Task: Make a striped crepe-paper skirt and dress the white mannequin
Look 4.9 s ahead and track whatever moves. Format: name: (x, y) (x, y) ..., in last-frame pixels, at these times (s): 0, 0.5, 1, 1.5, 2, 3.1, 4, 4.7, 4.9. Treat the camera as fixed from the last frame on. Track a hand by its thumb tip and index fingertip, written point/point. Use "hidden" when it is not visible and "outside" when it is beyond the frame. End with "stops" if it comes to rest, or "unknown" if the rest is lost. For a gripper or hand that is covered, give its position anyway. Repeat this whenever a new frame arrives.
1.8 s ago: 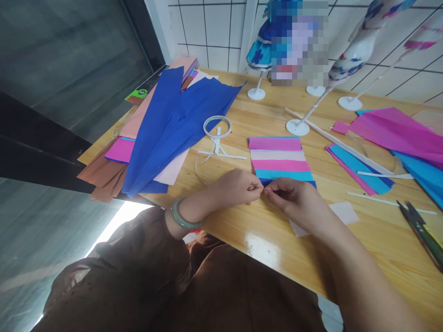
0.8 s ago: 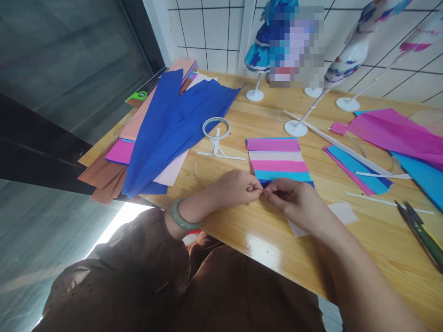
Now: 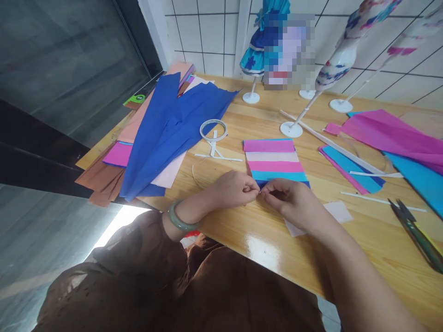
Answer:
striped crepe-paper sheet: (274, 164) (274, 164) (274, 164) (274, 164) (276, 165) (279, 163) (298, 160) (293, 160) (288, 167)
white tape backing strip: hidden hidden hidden hidden (284, 194) hidden (337, 182) (332, 192) (299, 210)
left hand: (255, 193)/(256, 202) (254, 192)/(257, 202) (254, 192)/(253, 202) (254, 191)/(255, 201) (252, 190)/(253, 196) (301, 193)/(295, 194) (324, 188)/(314, 191) (327, 187)/(346, 183) (329, 189)/(332, 191)
right hand: (264, 194)/(261, 199) (264, 195)/(262, 199) (263, 193)/(261, 200) (263, 192)/(262, 197) (321, 178)/(318, 186) (330, 194)/(314, 190) (345, 184)/(335, 195) (337, 196)/(329, 201) (335, 196)/(327, 201)

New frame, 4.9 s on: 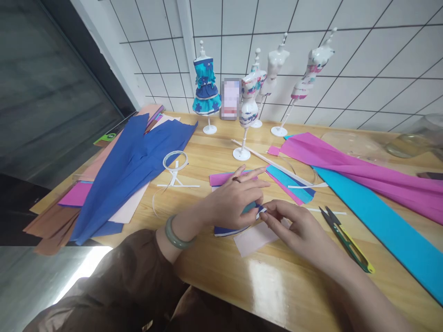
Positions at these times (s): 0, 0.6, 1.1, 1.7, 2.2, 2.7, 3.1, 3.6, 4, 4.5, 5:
striped crepe-paper sheet: (227, 192) (212, 222) (214, 228) (214, 228) (214, 230) stops
white tape backing strip: (237, 231) (250, 236) (251, 245) (250, 233) (249, 235) (249, 236) (247, 239) stops
left hand: (255, 209)/(260, 210) (252, 206)/(258, 207) (252, 210)/(259, 214) (252, 203)/(253, 208) (255, 206)/(251, 210) (254, 208)/(254, 211) (253, 206)/(252, 212) stops
right hand: (263, 214)/(260, 219) (263, 210)/(261, 214) (264, 211)/(260, 211) (261, 205)/(262, 215) (258, 203)/(262, 218) (257, 204)/(260, 218) (257, 207)/(255, 214) (256, 209)/(255, 215) (256, 209)/(255, 215) (254, 210)/(252, 216) (256, 207)/(257, 218)

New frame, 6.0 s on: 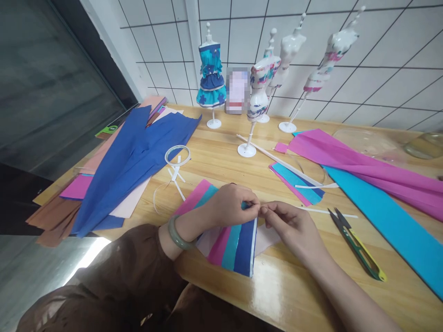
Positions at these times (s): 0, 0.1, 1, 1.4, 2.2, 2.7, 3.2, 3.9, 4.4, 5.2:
right hand: (260, 208)/(261, 219) (261, 208)/(260, 217) (260, 209)/(261, 219) (260, 209)/(262, 220) (260, 209)/(261, 218) (262, 209)/(261, 217) (261, 209)/(259, 215) (260, 207)/(257, 212) (260, 206)/(259, 216) (260, 208)/(256, 211)

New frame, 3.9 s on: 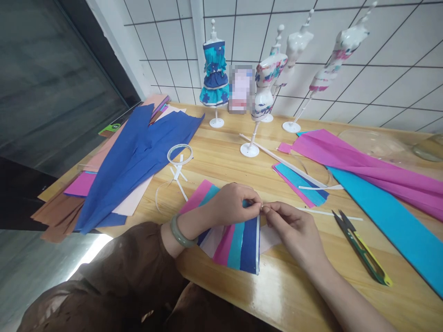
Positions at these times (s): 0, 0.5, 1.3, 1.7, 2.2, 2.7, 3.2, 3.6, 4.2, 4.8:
striped crepe-paper sheet: (220, 230) (220, 230) (221, 228) (221, 228) (221, 227) (221, 228) (220, 229) (221, 226) (214, 210) (198, 180)
white tape backing strip: (258, 241) (258, 241) (258, 240) (258, 239) (259, 240) (259, 243) (255, 244) (256, 237) (249, 208) (242, 194)
left hand: (259, 205)/(261, 211) (259, 207)/(262, 212) (259, 205)/(261, 210) (258, 204)/(261, 209) (258, 202)/(259, 207) (260, 206)/(261, 211) (258, 207)/(260, 213) (259, 199)/(257, 207) (240, 167)/(238, 175) (193, 130)/(195, 135)
right hand: (263, 208)/(260, 212) (263, 207)/(262, 216) (263, 209)/(259, 212) (260, 209)/(257, 210) (262, 208)/(260, 216) (268, 212)/(265, 211) (266, 212)/(266, 215) (267, 214)/(265, 218) (270, 223)/(268, 230) (282, 214)/(281, 218)

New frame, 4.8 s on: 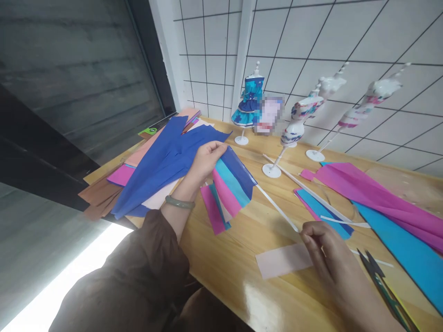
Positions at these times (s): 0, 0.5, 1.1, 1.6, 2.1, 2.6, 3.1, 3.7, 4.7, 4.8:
striped crepe-paper sheet: (225, 189) (221, 185) (236, 207) (237, 215) (239, 239) (242, 243) (245, 245) (237, 241) (237, 212) (239, 214)
white tape backing strip: (278, 208) (328, 219) (391, 201) (362, 206) stops
left hand: (230, 145)/(228, 150) (217, 140)/(218, 144) (252, 162)/(248, 166) (261, 171)/(256, 174) (286, 211)/(283, 217) (281, 210)/(286, 218) (285, 220)/(294, 205) (282, 224)/(295, 212) (241, 182)/(254, 167) (246, 178)/(257, 161)
right hand: (306, 238)/(304, 242) (338, 220)/(337, 226) outside (427, 226)/outside (288, 229)/(280, 219) (282, 229)/(280, 236) (294, 227)/(288, 235) (295, 226)/(280, 220) (290, 221)/(288, 230) (291, 221)/(288, 229)

